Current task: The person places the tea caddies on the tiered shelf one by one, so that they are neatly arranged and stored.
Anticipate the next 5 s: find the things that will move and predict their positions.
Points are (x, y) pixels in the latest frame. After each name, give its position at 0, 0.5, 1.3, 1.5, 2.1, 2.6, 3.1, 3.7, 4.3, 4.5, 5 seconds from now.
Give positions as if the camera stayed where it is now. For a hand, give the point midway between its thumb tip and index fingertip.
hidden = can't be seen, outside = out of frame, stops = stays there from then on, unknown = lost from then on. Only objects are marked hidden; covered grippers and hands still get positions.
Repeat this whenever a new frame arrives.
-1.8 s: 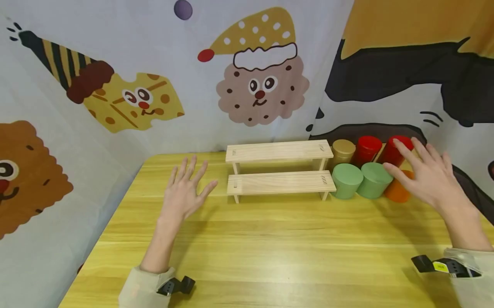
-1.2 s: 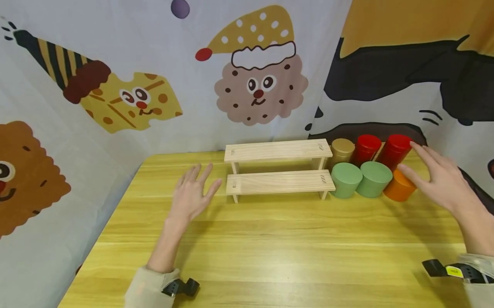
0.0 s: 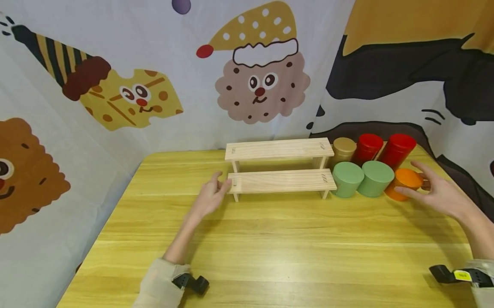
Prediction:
orange tea caddy: (404, 185) (404, 184) (417, 169) (416, 166) (387, 163) (358, 161) (325, 162) (291, 163) (265, 168) (258, 169) (248, 173)
right hand: (409, 175) (410, 180) (431, 165) (429, 160) (397, 157) (364, 156) (328, 157) (290, 159) (263, 162) (256, 164) (247, 168)

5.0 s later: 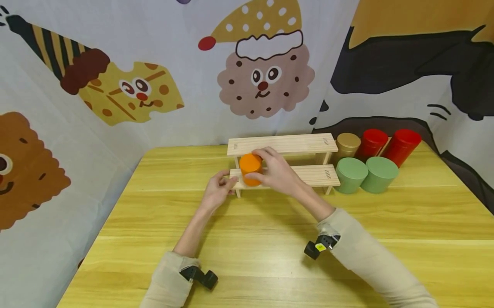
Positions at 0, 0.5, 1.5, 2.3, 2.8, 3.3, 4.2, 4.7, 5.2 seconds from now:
green tea caddy: (380, 175) (380, 175) (380, 175) (380, 175) (380, 175) (381, 175) (390, 170) (401, 157) (374, 153)
right hand: (250, 164) (250, 163) (288, 159) (343, 159) (375, 161) (383, 165) (395, 164) (407, 152) (379, 148)

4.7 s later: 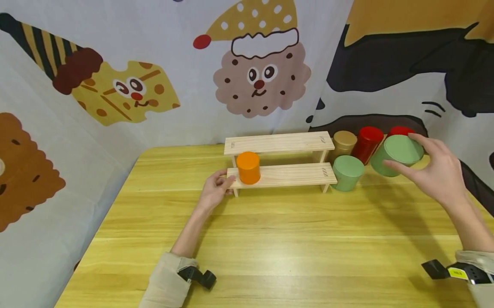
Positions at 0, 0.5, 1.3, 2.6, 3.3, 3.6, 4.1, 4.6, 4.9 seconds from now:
green tea caddy: (397, 156) (370, 152) (321, 155) (283, 163) stops
right hand: (403, 150) (375, 146) (322, 148) (282, 156) (280, 160) (281, 158) (298, 152) (322, 155) (337, 156)

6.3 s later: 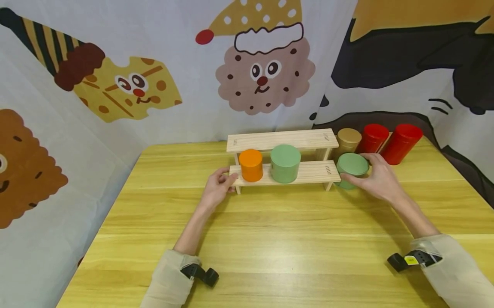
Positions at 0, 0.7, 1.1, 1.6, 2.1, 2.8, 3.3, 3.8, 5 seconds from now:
green tea caddy: (352, 170) (360, 167) (363, 165) (353, 163) (341, 161) (325, 159) (319, 161) stops
right hand: (354, 166) (365, 163) (367, 162) (357, 160) (344, 156) (325, 154) (319, 155) (318, 155) (359, 143)

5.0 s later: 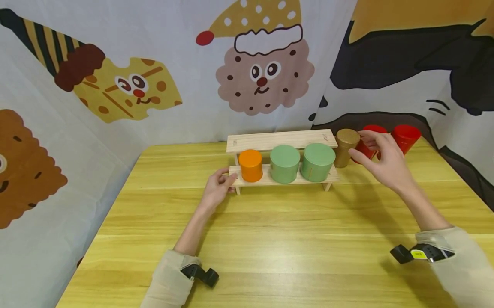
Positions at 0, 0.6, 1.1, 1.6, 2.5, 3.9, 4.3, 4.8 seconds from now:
tall red tea caddy: (404, 139) (404, 139) (404, 139) (404, 139) (398, 147) (402, 129) (382, 121) (348, 117)
right hand: (358, 143) (395, 135) (417, 130) (416, 130) (405, 132) (411, 114) (392, 107) (354, 101)

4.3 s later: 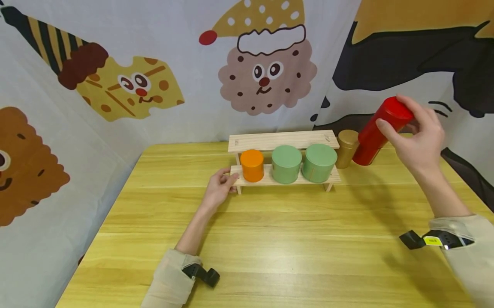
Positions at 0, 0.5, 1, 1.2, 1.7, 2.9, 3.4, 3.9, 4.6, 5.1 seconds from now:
tall red tea caddy: (385, 122) (350, 118) (319, 116) (308, 115) (281, 120) (251, 124) stops
right hand: (394, 109) (356, 102) (324, 100) (310, 100) (281, 105) (246, 111) (242, 112) (249, 108) (276, 110) (308, 111)

